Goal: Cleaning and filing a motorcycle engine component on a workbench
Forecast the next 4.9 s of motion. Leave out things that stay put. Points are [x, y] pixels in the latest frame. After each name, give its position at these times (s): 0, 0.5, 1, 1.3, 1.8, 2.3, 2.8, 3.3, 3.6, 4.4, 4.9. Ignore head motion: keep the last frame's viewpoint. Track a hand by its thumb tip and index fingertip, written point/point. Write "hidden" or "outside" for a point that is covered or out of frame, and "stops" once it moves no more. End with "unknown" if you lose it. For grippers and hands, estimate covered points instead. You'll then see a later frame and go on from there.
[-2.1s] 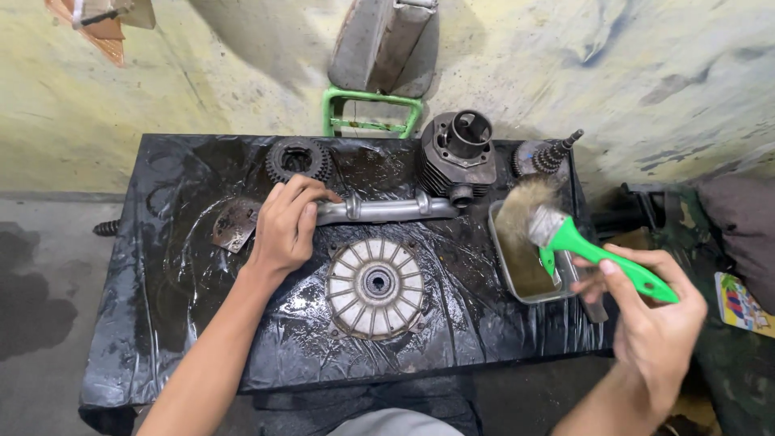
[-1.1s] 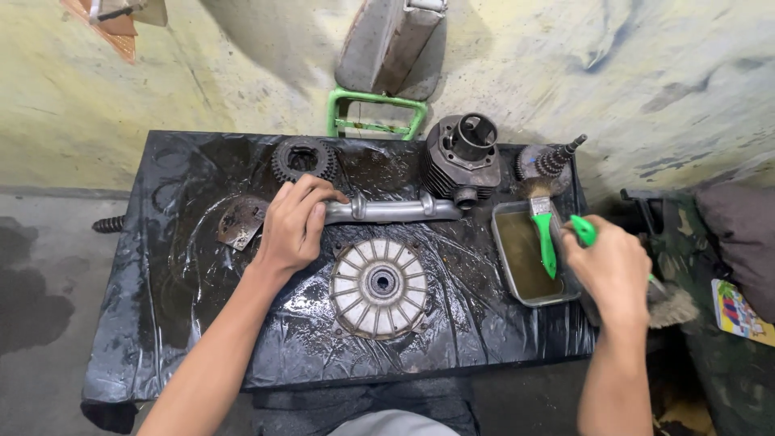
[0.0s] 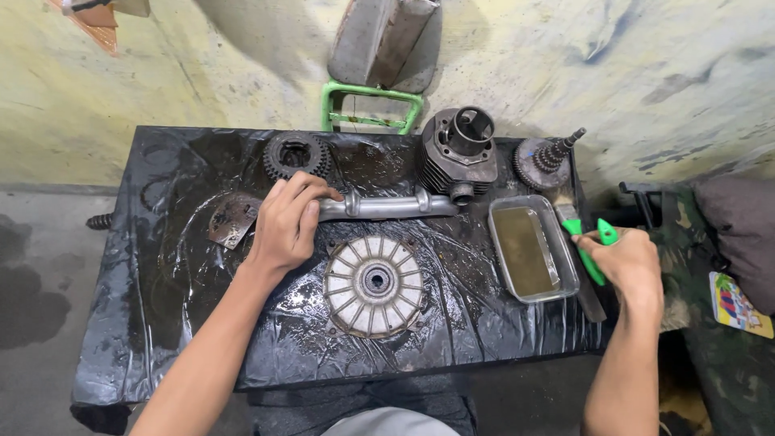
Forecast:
wide green-handled paintbrush with bushy bristles: [642, 279] [613, 280] [461, 257] [420, 262] [430, 268] [432, 278] [441, 298] [444, 306] [464, 339] [456, 305] [454, 336]
narrow green-handled paintbrush: [575, 234] [559, 239] stops
left hand: [315, 202]/[336, 198] [318, 200]/[337, 198] [316, 202]/[336, 197] [316, 203]/[336, 198] [318, 202]/[337, 201] [318, 203]/[339, 203] [317, 202]/[339, 203] [320, 203]/[340, 203] [320, 202]/[334, 204] [316, 176]/[339, 177] [232, 86]/[307, 101]
right hand: [577, 240]/[596, 248] [645, 267]/[605, 265] [490, 240]/[481, 239] [451, 244]/[443, 242] [462, 261]/[456, 264] [463, 280]/[458, 280] [458, 314]/[452, 318] [449, 344]/[446, 343] [484, 369]/[485, 378] [473, 334]/[466, 340] [470, 354]/[467, 356]

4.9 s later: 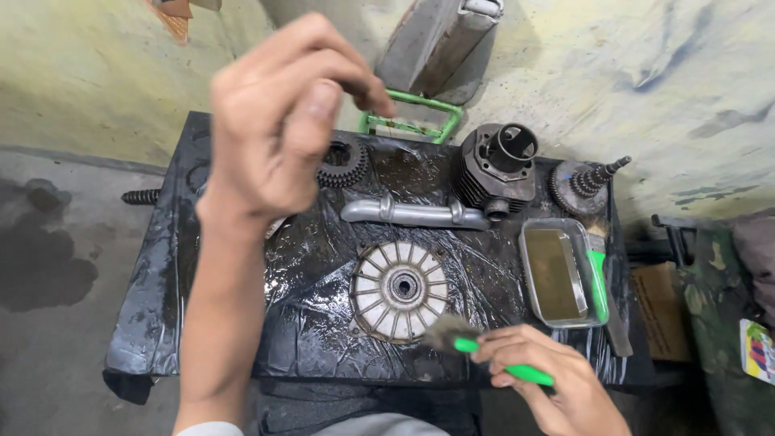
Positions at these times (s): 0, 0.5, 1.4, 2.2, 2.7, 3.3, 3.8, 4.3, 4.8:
wide green-handled paintbrush with bushy bristles: [482, 351] [462, 328] [469, 325] [476, 330] [467, 322] [469, 316] [458, 316] [453, 318] [431, 314]
left hand: [331, 87]/[380, 105] [253, 69]/[330, 125] [364, 92]/[319, 128] [352, 123]/[391, 30] [345, 127]/[417, 98] [326, 127]/[416, 81] [343, 128]/[415, 91] [358, 141]/[415, 98] [360, 144]/[413, 98]
right hand: [497, 371]/[493, 373] [482, 351]/[473, 350] [486, 338]/[481, 333] [495, 321]/[490, 318] [490, 314]/[486, 309] [493, 300]/[494, 299] [484, 293]/[486, 293] [476, 284]/[476, 283] [453, 284]/[453, 279]

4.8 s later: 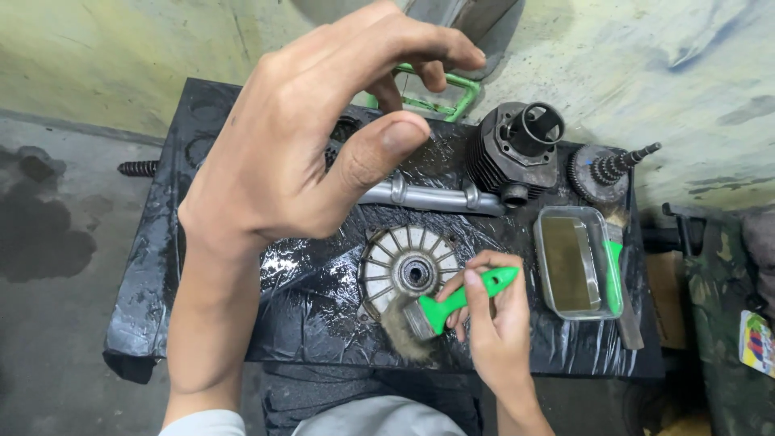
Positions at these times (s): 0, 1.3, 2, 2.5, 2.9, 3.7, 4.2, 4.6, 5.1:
wide green-handled paintbrush with bushy bristles: [448, 305] [446, 291] [463, 264] [412, 266] [413, 246] [455, 211] [435, 233] [460, 236] [459, 222]
left hand: [417, 122]/[468, 65] [462, 132]/[431, 147] [446, 163]/[420, 166] [444, 163]/[421, 168] [444, 163]/[420, 170] [444, 162]/[417, 173] stops
right hand: [473, 274]/[472, 269] [473, 262]/[473, 256] [494, 233]/[497, 229] [428, 242]/[432, 229] [427, 220]/[430, 210] [485, 187]/[486, 182] [454, 245]/[449, 247] [482, 245]/[476, 249] [473, 234]/[469, 236]

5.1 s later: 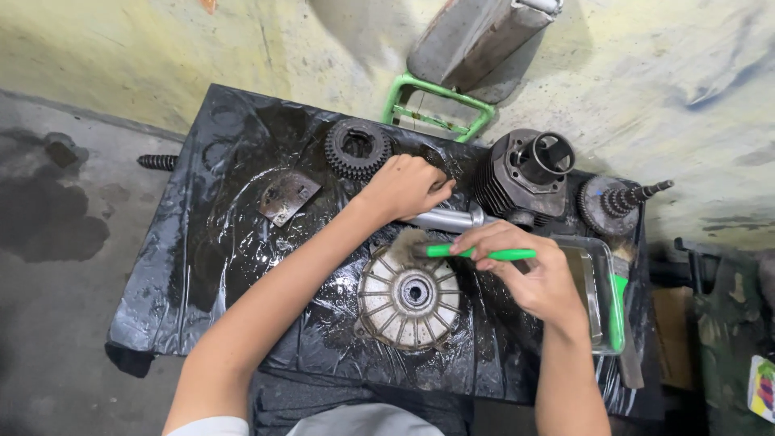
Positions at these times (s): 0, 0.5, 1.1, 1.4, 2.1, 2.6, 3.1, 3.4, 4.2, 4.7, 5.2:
wide green-handled paintbrush with bushy bristles: [460, 251] [478, 256] [486, 245] [495, 248] [510, 277] [512, 288] [516, 298] [520, 307] [502, 338] [502, 350] [517, 364]
right hand: [474, 263]/[470, 265] [497, 259]/[491, 263] [519, 239]/[508, 241] [527, 239]/[520, 241] [539, 279]/[539, 279] [538, 294]/[541, 295] [546, 305]/[547, 303] [548, 314]/[550, 314] [530, 353]/[529, 354] [522, 367]/[525, 370] [545, 378]/[546, 386]

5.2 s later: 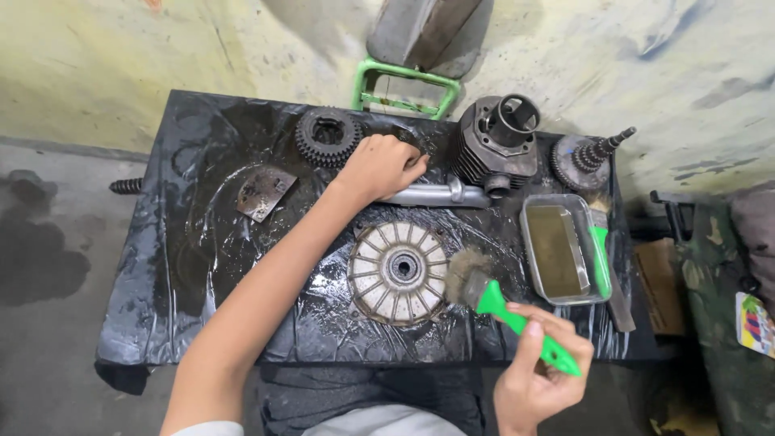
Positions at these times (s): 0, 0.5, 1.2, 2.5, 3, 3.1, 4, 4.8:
wide green-handled paintbrush with bushy bristles: [509, 315] [504, 323] [510, 335] [482, 348] [460, 333] [466, 340] [438, 340] [413, 331]
right hand: [536, 322]/[539, 331] [530, 329]/[532, 335] [538, 341]/[541, 344] [514, 365]/[513, 359] [490, 344]/[490, 342] [498, 353]/[499, 348] [471, 347]/[469, 342] [442, 342]/[440, 342]

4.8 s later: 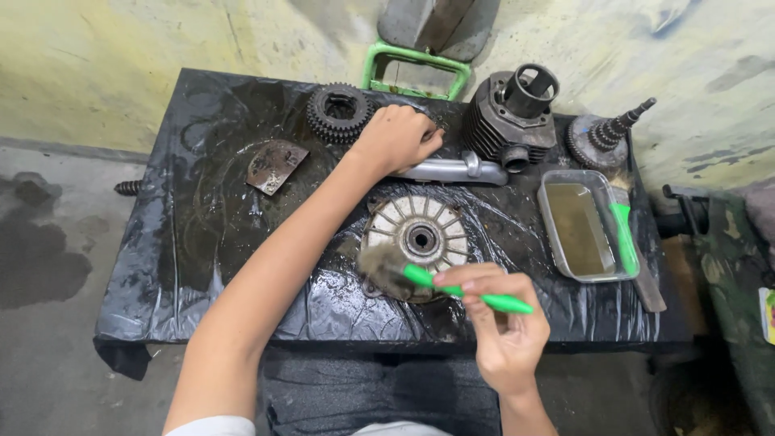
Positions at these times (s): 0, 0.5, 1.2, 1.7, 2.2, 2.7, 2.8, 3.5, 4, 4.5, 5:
wide green-handled paintbrush with bushy bristles: [438, 283] [447, 263] [427, 266] [440, 246] [423, 241] [432, 209] [421, 205] [459, 183] [481, 187] [494, 186] [502, 192]
right hand: [472, 293]/[469, 294] [472, 277]/[473, 277] [451, 280]/[451, 278] [471, 250]/[470, 246] [450, 248]/[449, 246] [452, 200]/[447, 197] [434, 201]/[428, 197] [479, 188]/[483, 181] [510, 186]/[521, 181] [531, 181]/[536, 175] [540, 162]/[546, 151]

